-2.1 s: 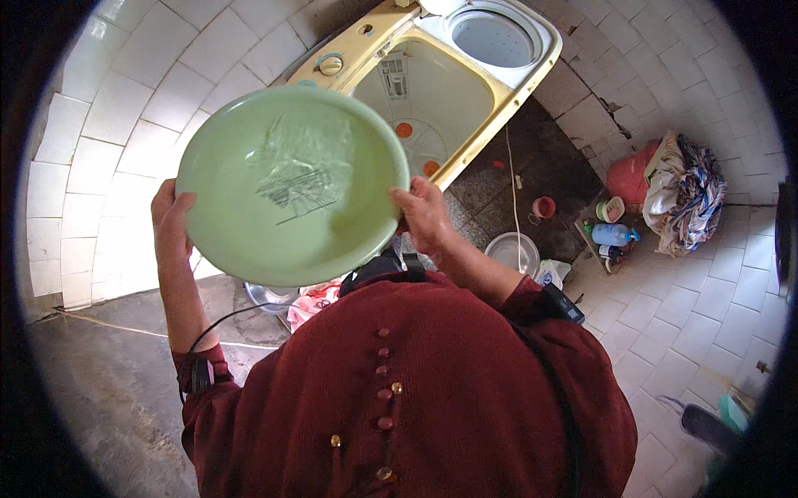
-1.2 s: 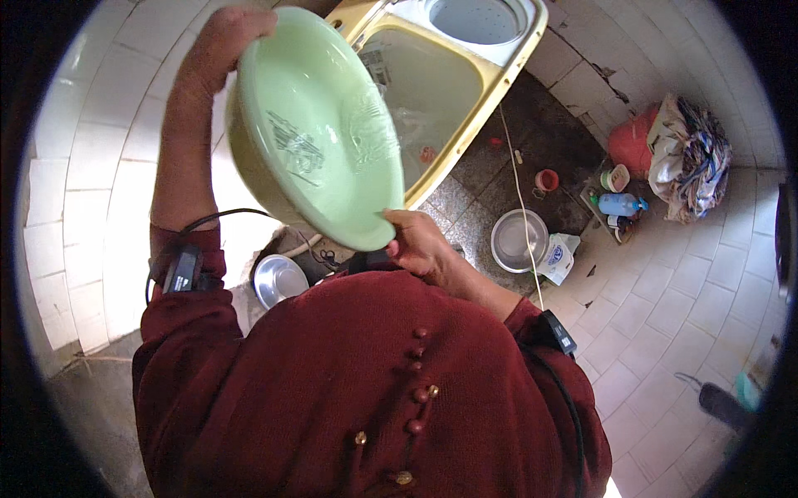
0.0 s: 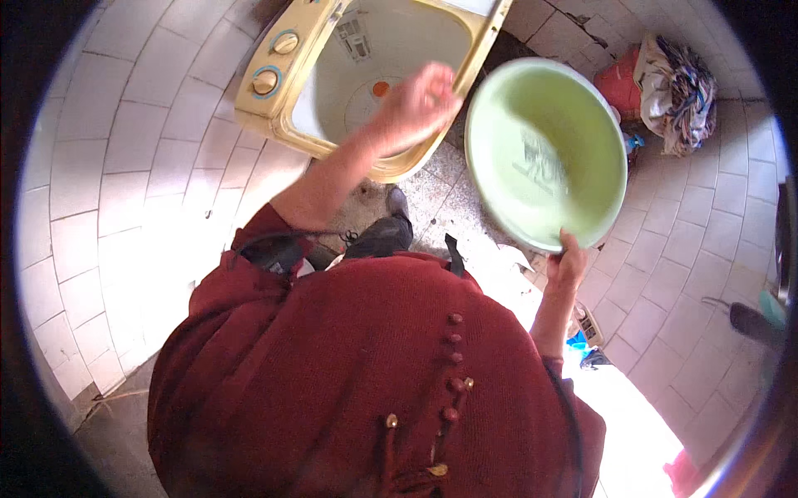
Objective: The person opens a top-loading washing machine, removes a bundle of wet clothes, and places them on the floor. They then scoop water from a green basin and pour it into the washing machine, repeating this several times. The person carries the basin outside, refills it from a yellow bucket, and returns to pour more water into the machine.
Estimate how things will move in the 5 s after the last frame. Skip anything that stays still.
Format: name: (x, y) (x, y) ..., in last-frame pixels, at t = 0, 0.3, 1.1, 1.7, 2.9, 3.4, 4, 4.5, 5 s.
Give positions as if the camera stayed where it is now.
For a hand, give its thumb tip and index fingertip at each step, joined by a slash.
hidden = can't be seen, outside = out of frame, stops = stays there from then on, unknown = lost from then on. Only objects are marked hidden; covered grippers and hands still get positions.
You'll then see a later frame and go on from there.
light green plastic basin: (545, 154) (527, 255) (466, 337) (426, 379) hidden hidden hidden hidden hidden
left hand: (459, 102)/(449, 83) (468, 205)/(469, 193) (520, 288)/(520, 283) (519, 340)/(518, 336) (605, 368)/(603, 365) (630, 387)/(628, 385) (640, 416)/(639, 413) stops
right hand: (565, 231)/(573, 216) (534, 304)/(533, 303) (444, 342)/(443, 339) (417, 368)/(417, 359) (527, 424)/(523, 424) (602, 423)/(600, 420) (600, 431)/(601, 429) (592, 436)/(592, 433) (587, 418)/(586, 415)

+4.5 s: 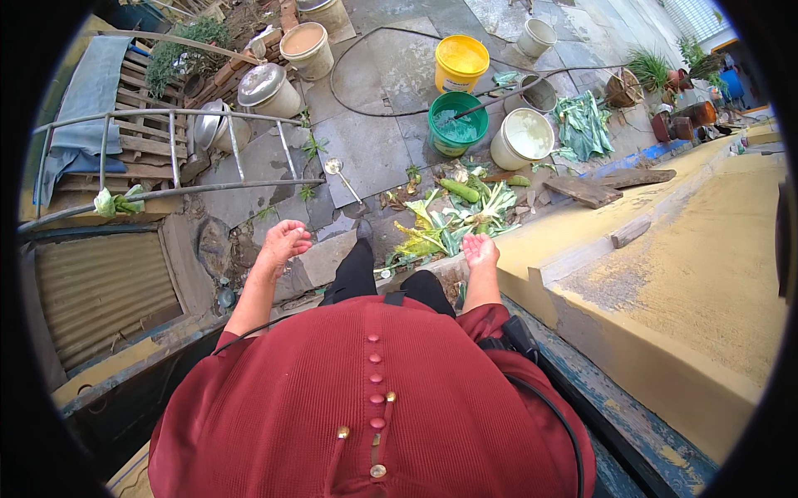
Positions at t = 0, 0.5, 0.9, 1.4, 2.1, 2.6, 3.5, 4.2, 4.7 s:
yellow bucket: (460, 65) (460, 65) (460, 65) (460, 65) (460, 65) (461, 63) (452, 52) (406, 52) (362, 90)
left hand: (301, 229)/(303, 227) (310, 111)/(312, 110) (330, 43)/(331, 44) (383, 1)/(383, 5) (436, 49)/(431, 60) (437, 40)/(437, 46) outside (406, 52)/(398, 55) (361, 89)/(355, 90)
right hand: (481, 233)/(475, 234) (453, 208)/(451, 212) (454, 121)/(452, 124) (441, 86)/(436, 93) (417, 94)/(414, 97) (454, 51)/(453, 55) (454, 46)/(452, 48) (404, 52)/(402, 55) (365, 87)/(365, 94)

